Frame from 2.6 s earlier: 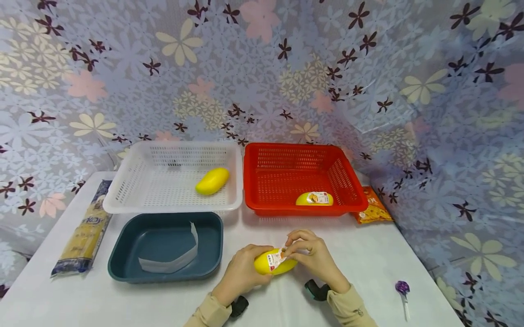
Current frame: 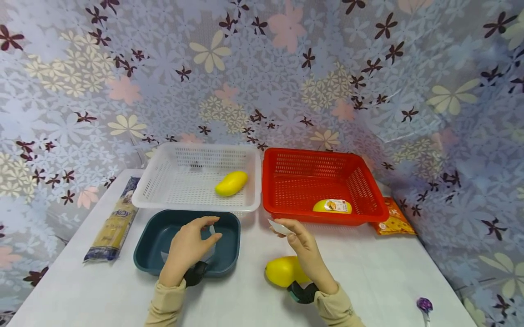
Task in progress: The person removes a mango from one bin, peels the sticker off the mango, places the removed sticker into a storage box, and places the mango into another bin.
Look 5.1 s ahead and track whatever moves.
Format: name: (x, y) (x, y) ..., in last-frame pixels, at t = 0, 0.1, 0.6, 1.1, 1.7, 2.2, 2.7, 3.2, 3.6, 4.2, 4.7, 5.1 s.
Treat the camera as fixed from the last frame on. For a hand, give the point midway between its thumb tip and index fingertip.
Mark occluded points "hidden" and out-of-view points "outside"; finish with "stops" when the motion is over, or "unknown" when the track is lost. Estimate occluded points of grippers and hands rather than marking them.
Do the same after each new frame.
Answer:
white fruit sticker: (281, 228) (278, 229) (278, 229) (278, 232) (269, 235) (272, 232) (271, 230) (253, 221) (250, 222) (249, 223) stops
translucent sticker backing strip: (209, 250) (209, 250) (208, 243) (204, 247) (211, 229) (238, 229) (246, 221) (237, 211) stops
left hand: (229, 226) (225, 228) (224, 241) (216, 238) (219, 217) (244, 217) (255, 222) (247, 217) stops
right hand: (288, 224) (285, 226) (285, 227) (283, 229) (281, 232) (284, 232) (282, 229) (271, 233) (267, 235) stops

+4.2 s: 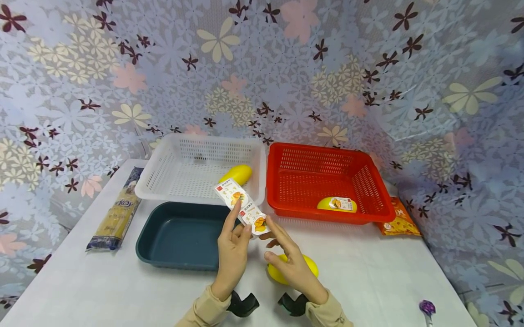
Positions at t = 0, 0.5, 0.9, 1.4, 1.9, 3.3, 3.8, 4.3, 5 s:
white fruit sticker: (254, 219) (252, 220) (252, 221) (276, 243) (273, 244) (255, 234) (257, 223) (215, 215) (227, 233)
translucent sticker backing strip: (246, 210) (245, 210) (244, 211) (275, 227) (273, 238) (253, 233) (257, 232) (213, 217) (226, 231)
left hand: (253, 212) (251, 213) (252, 213) (277, 229) (277, 229) (255, 216) (260, 219) (215, 202) (229, 215)
right hand: (271, 233) (268, 234) (270, 231) (285, 232) (283, 237) (271, 247) (278, 239) (288, 232) (297, 229)

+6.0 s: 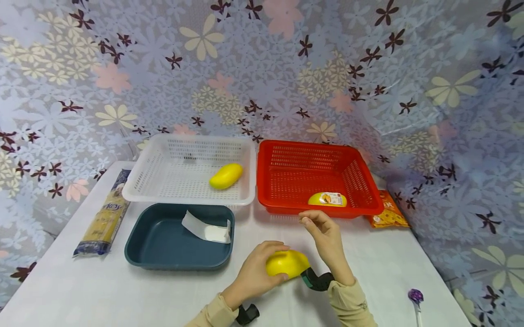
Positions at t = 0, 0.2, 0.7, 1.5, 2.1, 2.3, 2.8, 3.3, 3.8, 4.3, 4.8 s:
yellow mango: (287, 264) (288, 266) (286, 264) (243, 219) (220, 208) (218, 207) (200, 187) (202, 157) (198, 162) (202, 166) (203, 182)
left hand: (294, 260) (294, 264) (291, 262) (250, 218) (227, 207) (225, 205) (209, 185) (210, 154) (206, 156) (208, 160) (213, 154)
right hand: (308, 217) (314, 214) (315, 209) (296, 211) (252, 215) (244, 213) stops

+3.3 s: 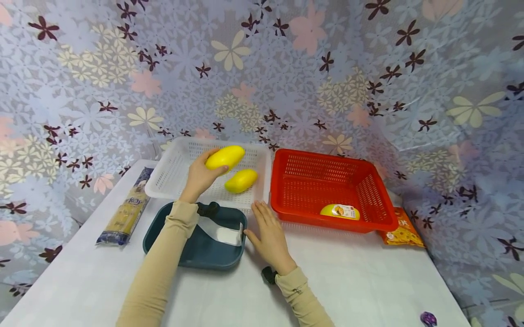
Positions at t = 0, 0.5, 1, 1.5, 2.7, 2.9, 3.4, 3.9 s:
yellow mango: (224, 159) (218, 164) (220, 169) (220, 185) stops
left hand: (230, 158) (224, 160) (226, 164) (231, 158) (263, 179) (268, 189) (288, 207) (295, 213)

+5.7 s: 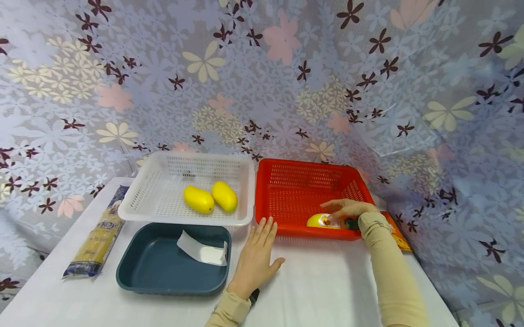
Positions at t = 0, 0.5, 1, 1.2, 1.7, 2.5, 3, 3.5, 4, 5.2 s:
yellow mango: (325, 222) (317, 220) (313, 206) (310, 203) (305, 203) (295, 228) (287, 231) (261, 251) (243, 239) hidden
white fruit sticker: (329, 221) (318, 219) (317, 204) (315, 202) (313, 203) (303, 236) (293, 239) (266, 257) (247, 244) (262, 249)
right hand: (329, 212) (318, 218) (315, 200) (313, 196) (309, 196) (304, 218) (296, 224) (272, 240) (270, 240) (274, 258)

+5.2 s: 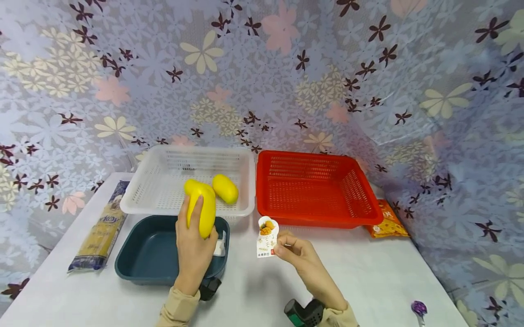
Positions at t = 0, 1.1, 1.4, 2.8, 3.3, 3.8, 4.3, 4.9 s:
yellow mango: hidden (251, 231) (258, 242) (260, 270) stops
white fruit sticker: (219, 246) (219, 246) (219, 246) (219, 246) (222, 238) (224, 230) (225, 222) (246, 232)
white fruit sticker: (267, 237) (279, 222) (281, 219) (281, 218) (279, 219) (280, 218) (280, 212) (265, 211)
translucent sticker backing strip: (219, 246) (219, 246) (219, 246) (219, 246) (219, 246) (193, 236) (218, 219) (240, 209)
right hand: (277, 247) (289, 234) (290, 233) (291, 231) (289, 231) (290, 231) (287, 229) (267, 237)

